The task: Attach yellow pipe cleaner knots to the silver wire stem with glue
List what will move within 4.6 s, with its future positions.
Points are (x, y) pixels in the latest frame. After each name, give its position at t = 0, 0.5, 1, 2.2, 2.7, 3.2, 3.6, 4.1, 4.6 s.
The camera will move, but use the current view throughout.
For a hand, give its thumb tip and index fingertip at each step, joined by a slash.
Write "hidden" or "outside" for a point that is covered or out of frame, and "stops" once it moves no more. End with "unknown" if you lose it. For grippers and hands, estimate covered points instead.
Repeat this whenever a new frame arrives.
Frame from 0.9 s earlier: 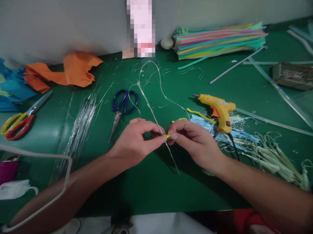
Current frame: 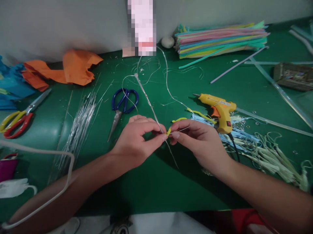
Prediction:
silver wire frame with yellow pipe cleaner knot: (160, 127) (161, 127) (162, 127) (165, 141) (160, 125) (161, 126) (163, 130) (163, 128) (164, 127)
left hand: (165, 135)/(163, 140) (166, 134)/(165, 139) (166, 134)/(166, 138) (171, 147)/(169, 148) (166, 132)/(163, 139) (167, 133)/(166, 141) (168, 136)/(167, 143) stops
right hand: (170, 134)/(172, 132) (171, 133)/(172, 132) (168, 135)/(173, 135) (174, 146)/(172, 150) (168, 138)/(172, 136) (172, 136)/(175, 136) (173, 136)/(175, 138) (167, 135)/(176, 139) (169, 135)/(174, 144)

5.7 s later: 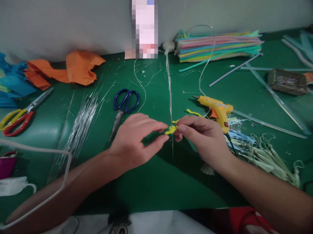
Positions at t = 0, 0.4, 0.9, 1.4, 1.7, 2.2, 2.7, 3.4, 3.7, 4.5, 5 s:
left hand: (166, 134)/(168, 132) (165, 132)/(166, 136) (156, 133)/(166, 126) (154, 141)/(162, 136) (155, 142)/(162, 138) (156, 142)/(162, 140) (156, 142)/(164, 140) (157, 142)/(163, 141) (157, 142)/(164, 141) (162, 142)/(167, 137) (163, 134)/(161, 135)
right hand: (176, 127)/(178, 133) (170, 131)/(171, 133) (176, 127)/(175, 132) (176, 129)/(176, 134) (175, 132)/(173, 133) (174, 134)/(172, 136) (170, 138)/(170, 135) (172, 140)/(173, 135) (172, 138)/(172, 135) (169, 143)/(172, 137) (170, 138)/(165, 131)

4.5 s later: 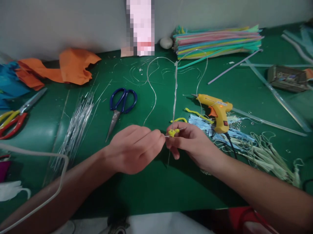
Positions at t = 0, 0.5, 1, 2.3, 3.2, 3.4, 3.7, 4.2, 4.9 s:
silver wire frame with yellow pipe cleaner knot: (173, 126) (169, 124) (167, 124) (162, 128) stops
yellow hot glue gun: (218, 109) (218, 109) (218, 109) (217, 108) (225, 94) (221, 95) (209, 110) (202, 126) (206, 130)
left hand: (159, 144)/(164, 138) (160, 135)/(159, 136) (155, 133)/(163, 130) (155, 132)/(158, 132) (154, 132)/(158, 132) (154, 132)/(158, 132) (154, 131)/(158, 132) (154, 131)/(158, 131) (151, 130)/(155, 131)
right hand: (167, 144)/(170, 138) (168, 139)/(162, 131) (168, 140)/(164, 131) (209, 117)/(230, 125) (224, 102)/(221, 104) (212, 107)/(211, 105) (196, 120)/(198, 118) (194, 134)/(198, 142) (200, 141)/(198, 144)

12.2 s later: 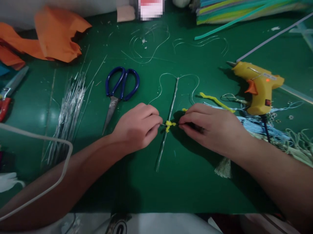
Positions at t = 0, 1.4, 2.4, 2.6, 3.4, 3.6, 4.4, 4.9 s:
left hand: (157, 124)/(161, 125) (158, 124)/(161, 123) (157, 125)/(160, 124) (160, 130)/(160, 128) (154, 129)/(155, 133) (156, 129)/(158, 130) (157, 130)/(160, 132) (160, 129)/(163, 127)

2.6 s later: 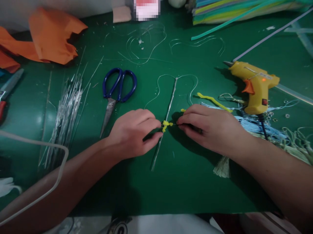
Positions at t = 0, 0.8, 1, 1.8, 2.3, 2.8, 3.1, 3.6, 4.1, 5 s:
left hand: (159, 131)/(158, 129) (152, 130)/(153, 134) (155, 131)/(157, 131) (155, 131)/(158, 134) (158, 131)/(162, 129) (162, 129)/(164, 130) (160, 130)/(163, 131) (152, 132)/(154, 135) (155, 128)/(160, 124) (156, 128)/(158, 131)

